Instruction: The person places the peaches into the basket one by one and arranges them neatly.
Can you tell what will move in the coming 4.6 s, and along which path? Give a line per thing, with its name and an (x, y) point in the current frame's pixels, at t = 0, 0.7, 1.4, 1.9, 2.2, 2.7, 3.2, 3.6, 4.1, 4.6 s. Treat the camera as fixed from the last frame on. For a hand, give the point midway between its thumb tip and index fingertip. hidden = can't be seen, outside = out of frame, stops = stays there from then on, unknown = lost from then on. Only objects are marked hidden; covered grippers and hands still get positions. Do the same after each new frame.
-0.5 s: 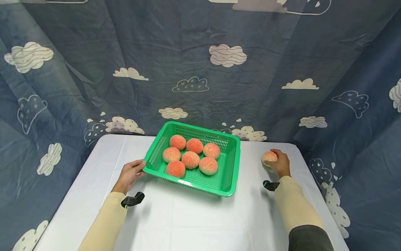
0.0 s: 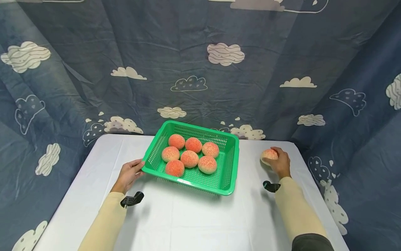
pale yellow and pink peach: (269, 157) (265, 153) (248, 156) (229, 159) (217, 162) (202, 167) (195, 170) (193, 172) stops
right hand: (273, 153) (268, 149) (252, 151) (232, 154) (221, 158) (205, 164) (197, 167) (195, 169) (196, 170) (199, 169)

